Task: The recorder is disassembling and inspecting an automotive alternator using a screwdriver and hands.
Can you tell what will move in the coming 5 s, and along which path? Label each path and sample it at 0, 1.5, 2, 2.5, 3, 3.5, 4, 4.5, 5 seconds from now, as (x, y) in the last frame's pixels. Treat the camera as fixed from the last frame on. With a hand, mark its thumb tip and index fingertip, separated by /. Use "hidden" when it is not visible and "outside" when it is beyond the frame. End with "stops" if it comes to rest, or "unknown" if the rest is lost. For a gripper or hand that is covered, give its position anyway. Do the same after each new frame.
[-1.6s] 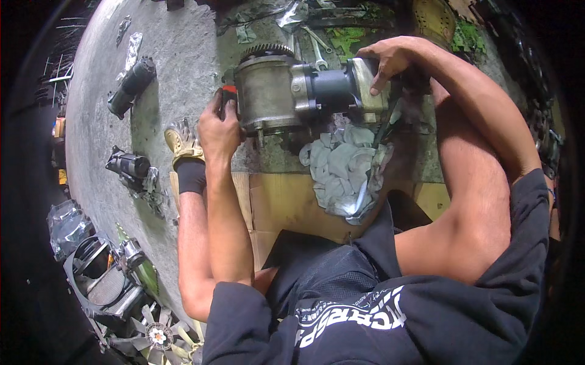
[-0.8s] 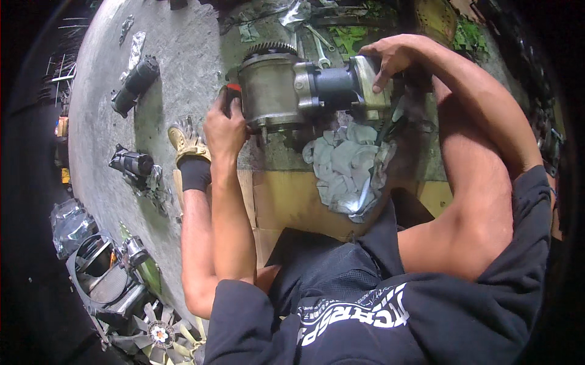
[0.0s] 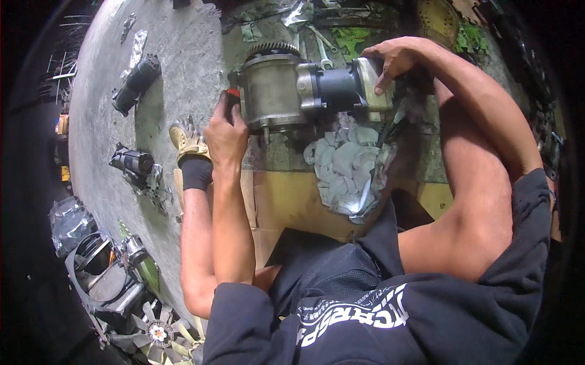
red and black utility knife: (232, 99) (217, 104) (167, 75) hidden hidden hidden hidden hidden hidden
left hand: (234, 107)/(224, 92) (214, 104)/(217, 97) (156, 84)/(160, 62) outside/(32, 253) outside (220, 288)/(193, 247) (347, 188)/(346, 178) (285, 156)/(282, 128) (171, 71)/(178, 65)
right hand: (382, 97)/(364, 60) (383, 95)/(364, 61) (236, 126)/(208, 10) (219, 37)/outside outside (405, 25)/(380, 7) (462, 65)/(425, 11) (411, 57)/(394, 27) (336, 9)/outside

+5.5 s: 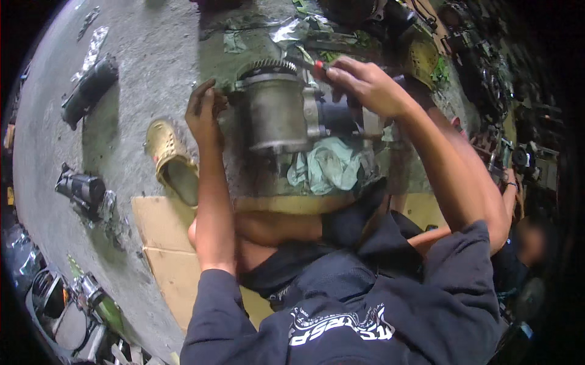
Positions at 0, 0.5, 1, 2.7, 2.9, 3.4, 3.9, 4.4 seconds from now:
red and black utility knife: (327, 71) (343, 80) (319, 105) (316, 103) (312, 106) (306, 105) (310, 103) (288, 83)
metal compressor assembly with drive gear: (288, 111) (283, 119) (280, 120) (280, 120) (282, 123) (281, 123) (278, 120) (284, 121)
left hand: (210, 91)/(212, 84) (217, 93)/(224, 89) (218, 93)/(224, 92) (217, 93)/(229, 91) (231, 99)/(225, 91) (233, 103)/(225, 89) (216, 93)/(230, 90) (222, 99)/(227, 94)
right hand: (328, 73)/(330, 80) (344, 94)/(341, 75) (327, 106)/(328, 88) (325, 108)/(323, 81) (319, 115)/(319, 92) (311, 116)/(313, 91) (315, 114)/(318, 89) (305, 93)/(285, 73)

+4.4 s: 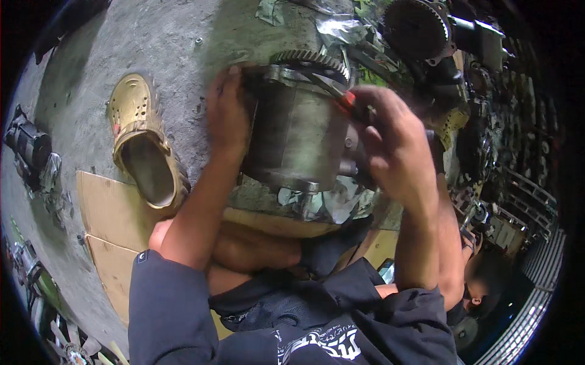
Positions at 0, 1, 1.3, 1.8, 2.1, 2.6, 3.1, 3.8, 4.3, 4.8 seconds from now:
red and black utility knife: (353, 103) (314, 63) (310, 62) (318, 64) (340, 60) (383, 56) (432, 58) (321, 67) (307, 68) hidden
left hand: (233, 73)/(240, 68) (241, 66)/(254, 63) (237, 64)/(252, 67) (242, 67)/(249, 67) (241, 68)/(248, 68) (245, 65)/(255, 65) stops
right hand: (366, 125)/(358, 90) (336, 68)/(327, 60) (330, 62)/(321, 55) (330, 63)/(335, 56) (325, 61)/(326, 52) (322, 61)/(332, 56) (326, 61)/(332, 54) (328, 69)/(333, 61) (321, 63)/(326, 55) (308, 50)/(314, 44)

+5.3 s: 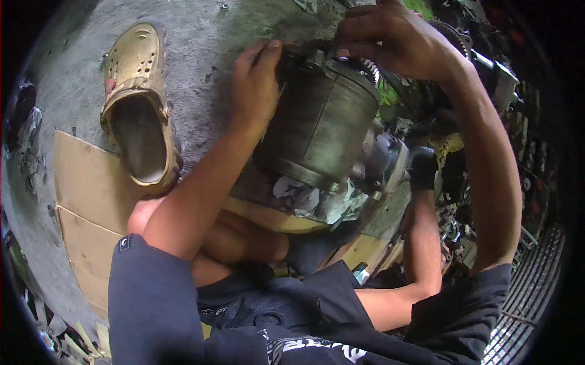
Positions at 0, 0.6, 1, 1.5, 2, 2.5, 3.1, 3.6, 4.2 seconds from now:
left hand: (274, 42)/(281, 44) (272, 43)/(278, 45) (270, 41)/(265, 43) (275, 42)/(282, 42) stops
right hand: (356, 51)/(350, 44) (351, 49)/(350, 41) (349, 53)/(354, 46) (353, 46)/(356, 43) (355, 47)/(358, 42) (356, 47)/(358, 43) (352, 49)/(354, 43) (358, 42)/(357, 34) (354, 48)/(357, 42)

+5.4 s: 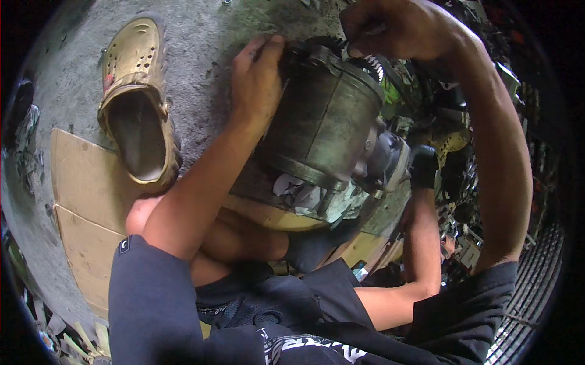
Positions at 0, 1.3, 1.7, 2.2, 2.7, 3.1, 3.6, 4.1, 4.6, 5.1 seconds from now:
red and black utility knife: hidden hidden hidden hidden hidden (455, 59) (466, 52) (462, 111) (413, 140) hidden
left hand: (278, 39)/(283, 42) (274, 38)/(285, 44) (276, 38)/(287, 43) (271, 37)/(277, 38) (274, 38)/(280, 40) (266, 41)/(272, 41) (275, 38)/(283, 41) stops
right hand: (361, 46)/(361, 42) (356, 43)/(355, 38) (350, 46)/(351, 37) (358, 37)/(359, 28) (355, 47)/(357, 36) (349, 46)/(357, 36) (343, 39)/(355, 30) (395, 48)/(395, 42) (376, 77)/(376, 72) (355, 55)/(376, 63)

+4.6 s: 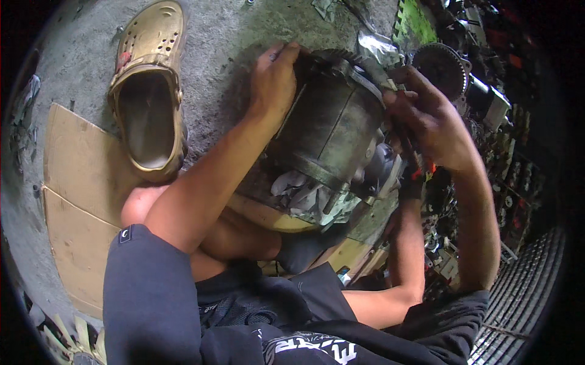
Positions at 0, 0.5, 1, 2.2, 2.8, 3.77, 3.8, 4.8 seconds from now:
left hand: (293, 44)/(303, 50) (293, 43)/(306, 50) (293, 45)/(302, 48) (292, 44)/(292, 41) (290, 43)/(296, 48) (295, 42)/(297, 39) (295, 42)/(297, 39) (296, 45)/(301, 42)
right hand: (386, 93)/(384, 88) (369, 71)/(384, 80) (359, 76)/(376, 79) (367, 57)/(386, 61) (360, 48)/(387, 54) (362, 56)/(385, 53) (357, 52)/(382, 49) (364, 47)/(383, 43)

